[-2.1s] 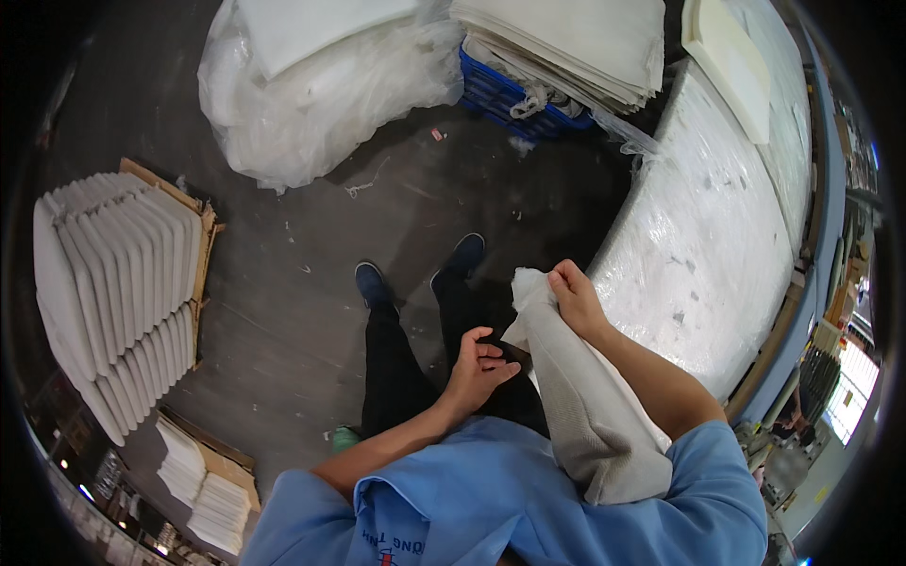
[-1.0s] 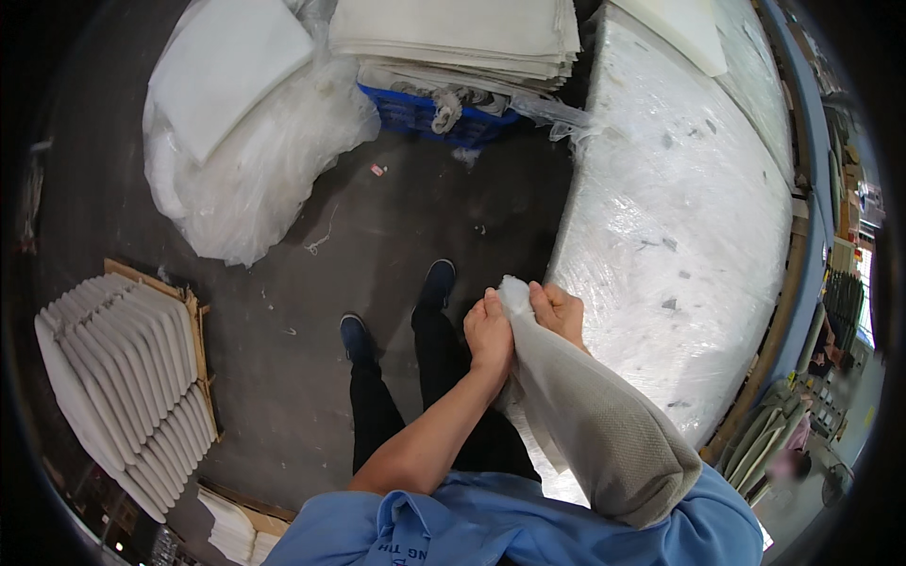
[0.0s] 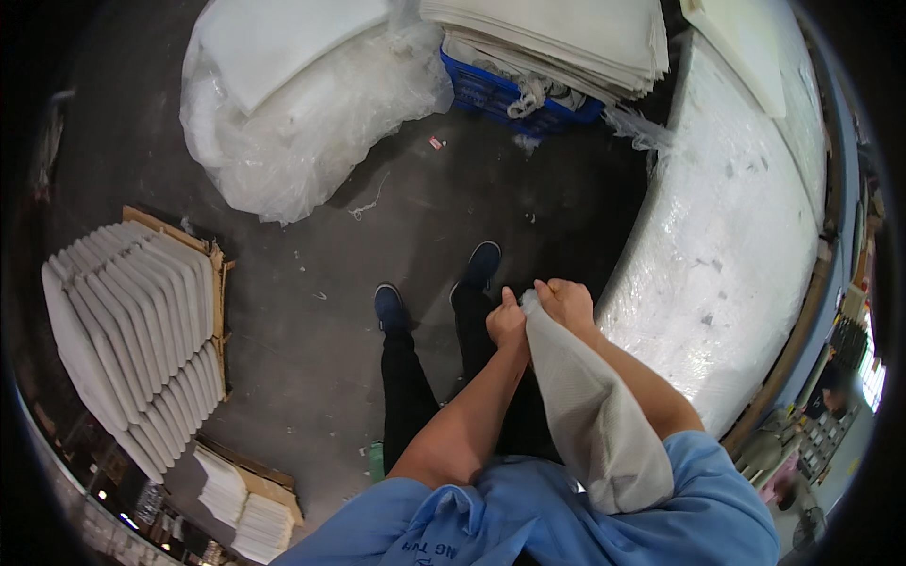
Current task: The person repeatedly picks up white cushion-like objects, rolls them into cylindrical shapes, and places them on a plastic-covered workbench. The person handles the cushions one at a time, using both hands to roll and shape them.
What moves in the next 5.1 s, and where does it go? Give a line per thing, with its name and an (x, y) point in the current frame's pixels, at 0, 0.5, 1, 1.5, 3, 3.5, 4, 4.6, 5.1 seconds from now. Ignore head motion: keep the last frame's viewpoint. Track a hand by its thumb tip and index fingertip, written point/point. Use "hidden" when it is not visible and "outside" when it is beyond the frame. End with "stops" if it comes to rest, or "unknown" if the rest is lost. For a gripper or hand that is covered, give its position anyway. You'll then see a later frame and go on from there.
light gray fabric-covered cushion: (595, 408) (614, 443) (602, 453) (537, 464) (556, 458) (541, 461) (509, 466) (613, 544) (629, 533)
left hand: (507, 283)/(520, 308) (521, 336)/(544, 354) (526, 319)/(535, 343) (504, 332)/(516, 353) (499, 316)/(508, 343) (491, 328)/(514, 349) (503, 361)/(530, 375) (616, 522)/(619, 498) (671, 503)/(690, 479)
right hand: (536, 279)/(547, 295) (550, 341)/(564, 356) (559, 325)/(568, 340) (519, 345)/(520, 337) (521, 317)/(528, 325) (518, 321)/(524, 328) (516, 322)/(521, 330) (632, 452)/(632, 440) (641, 545)/(653, 535)

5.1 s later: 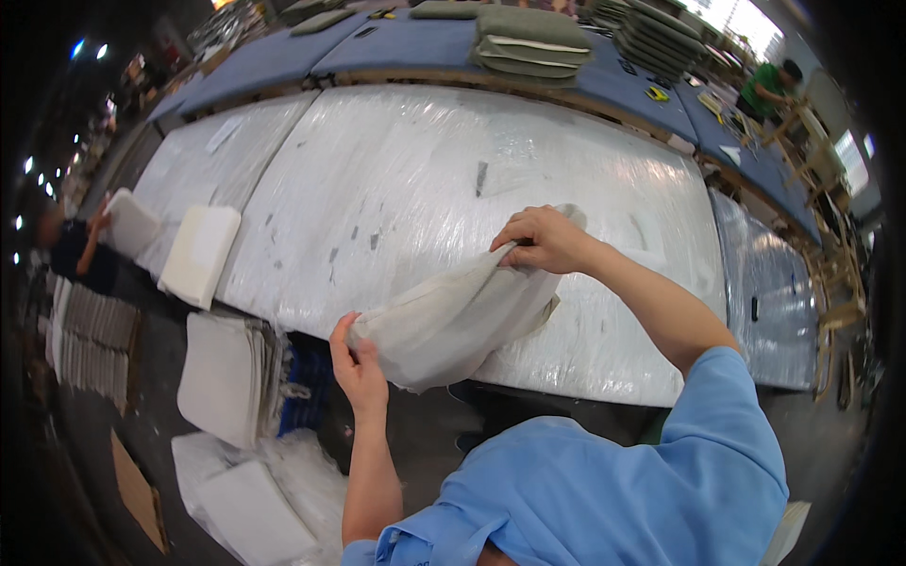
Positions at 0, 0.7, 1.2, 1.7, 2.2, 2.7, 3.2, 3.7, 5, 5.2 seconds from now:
light gray fabric-covered cushion: (460, 314) (516, 344) (540, 371) (499, 318) (432, 397) (435, 402) (459, 355) (468, 344) (491, 347) (500, 351)
left hand: (370, 332)/(358, 317) (511, 442)/(482, 404) (510, 454)/(509, 431) (439, 453)/(433, 436) (455, 464)/(439, 442) (470, 429)/(408, 398) (452, 392)/(418, 400) (429, 389)/(436, 385) (419, 396)/(440, 388) (426, 401)/(447, 392)
right hand: (503, 264)/(496, 247) (588, 304)/(581, 291) (613, 332)/(612, 313) (566, 279)/(539, 231) (503, 347)/(444, 351) (439, 353)/(422, 344) (405, 387)/(407, 384) (408, 384)/(416, 383) (414, 399)/(421, 387) (413, 397)/(421, 387)

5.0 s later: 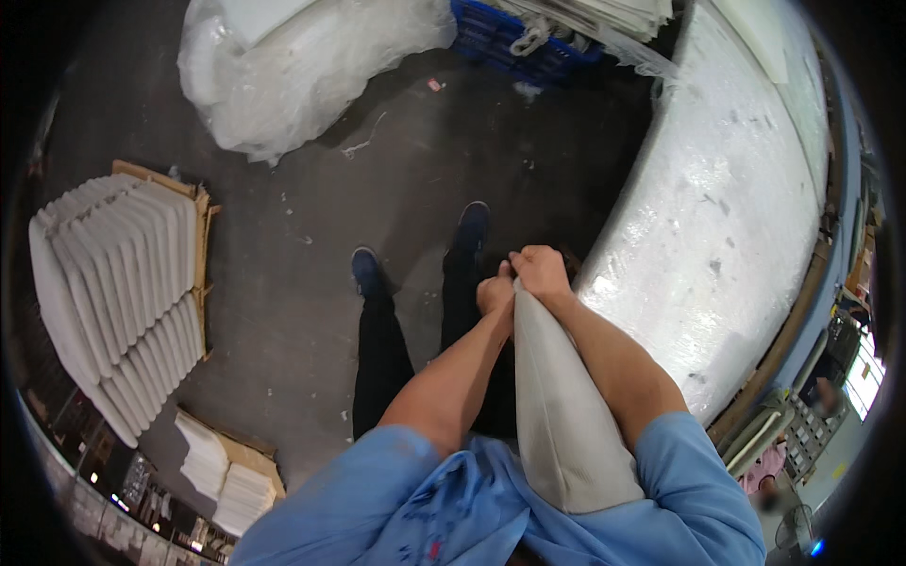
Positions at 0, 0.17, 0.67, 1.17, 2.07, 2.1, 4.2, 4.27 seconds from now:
light gray fabric-covered cushion: (561, 403) (552, 410) (565, 403) (564, 403) (496, 416) stops
left hand: (506, 271)/(509, 297) (496, 277)/(501, 303) (511, 292)/(540, 299) (512, 280)/(530, 289) (522, 303)/(538, 336) (523, 300)/(536, 334) (564, 321)/(550, 304) (567, 317)/(553, 303)
right hand: (507, 270)/(519, 278) (509, 266)/(519, 278) (517, 262)/(525, 274) (522, 260)/(525, 266) (501, 256)/(506, 264) (498, 256)/(505, 264) (603, 377)/(596, 377) (603, 373)/(595, 374)

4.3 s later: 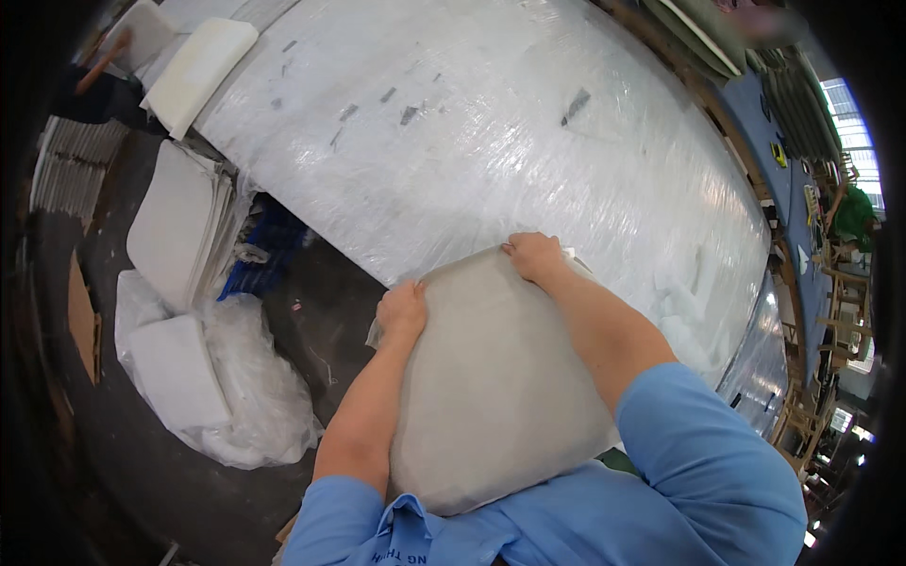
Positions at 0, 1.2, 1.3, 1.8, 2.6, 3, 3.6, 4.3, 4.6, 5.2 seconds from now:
light gray fabric-covered cushion: (495, 379) (491, 377) (488, 376) (490, 376) (491, 372) (515, 343) (471, 337) (446, 354) (474, 329) (491, 301)
left hand: (424, 286)/(413, 294) (393, 295)/(388, 307) (392, 292)/(386, 305) (390, 289)/(385, 302) (387, 300)/(389, 310) (369, 337)/(364, 337) (394, 453)/(381, 411) (427, 438)/(407, 368) (429, 373)/(417, 369) (423, 347)/(427, 345)
right hand: (507, 249)/(514, 253) (523, 239)/(528, 247) (524, 233)/(531, 238) (515, 225)/(523, 233) (518, 228)/(529, 236) (524, 216)/(537, 223) (489, 233)/(502, 207) (383, 308)/(391, 295) (390, 323)/(405, 310) (391, 326)/(406, 319)

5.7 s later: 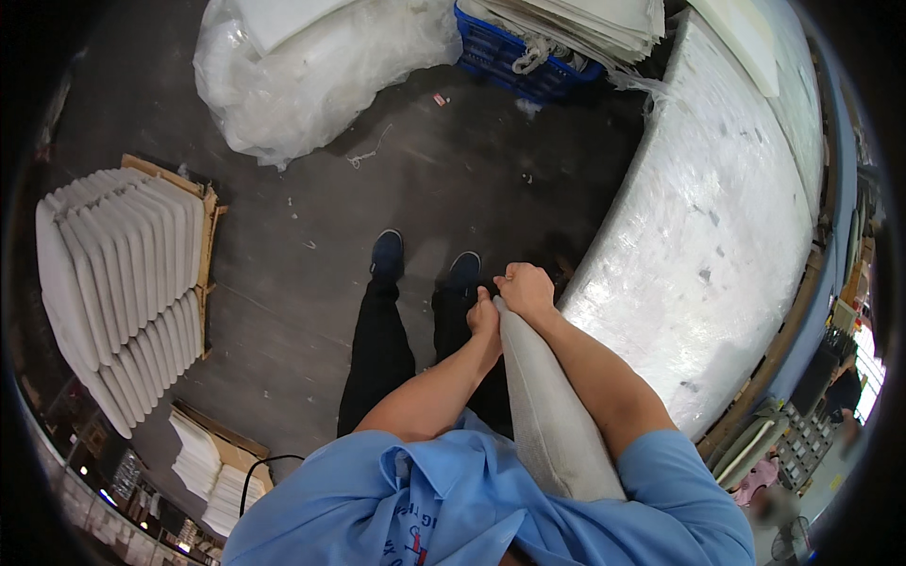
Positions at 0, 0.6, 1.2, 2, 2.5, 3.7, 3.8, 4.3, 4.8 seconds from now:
light gray fabric-covered cushion: (552, 408) (552, 408) (544, 424) (543, 426) (529, 441) (610, 524) (640, 515) (623, 427) (612, 431)
left hand: (480, 288)/(496, 297) (484, 279)/(487, 301) (482, 263)/(492, 288) (528, 343)/(540, 355) (509, 334)/(515, 337) (336, 227)/(348, 220) (352, 231)/(364, 223) (501, 414)/(546, 363) (537, 436)/(592, 381)
right hand: (495, 278)/(510, 285) (501, 275)/(505, 277) (509, 262)/(512, 266) (538, 257)/(542, 261) (631, 545)/(638, 555) (618, 564)/(662, 550) outside/(670, 550) (638, 500)/(673, 470) (603, 351)/(588, 319)

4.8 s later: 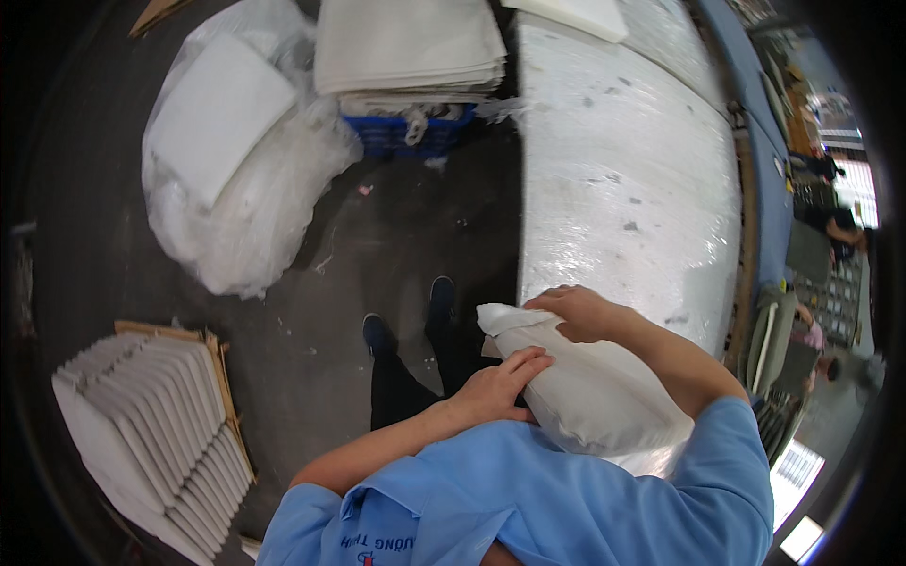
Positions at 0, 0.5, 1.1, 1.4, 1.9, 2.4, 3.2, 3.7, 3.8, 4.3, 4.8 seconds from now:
light gray fabric-covered cushion: (592, 385) (580, 375) (562, 388) (575, 396) (553, 395) (551, 389) (563, 384) (552, 387) (555, 381) (556, 387) (524, 414)
left hand: (532, 413)/(551, 356) (508, 350)/(498, 335) (482, 327)/(492, 321) (464, 336)/(485, 329) (448, 323)/(473, 321) (459, 318)/(481, 326) (480, 329)/(500, 319) (481, 312)/(498, 311) (485, 316)/(502, 316) (488, 311)/(500, 313) (494, 311)/(505, 316)
right hand: (557, 330)/(534, 313) (494, 305)/(497, 303) (467, 317)/(483, 314) (451, 330)/(470, 334) (467, 307)/(485, 316) (470, 306)/(483, 310) (477, 314)/(486, 310) (484, 301)/(488, 302) (485, 305)/(489, 305) (484, 301)/(485, 302) (479, 296)/(480, 296)

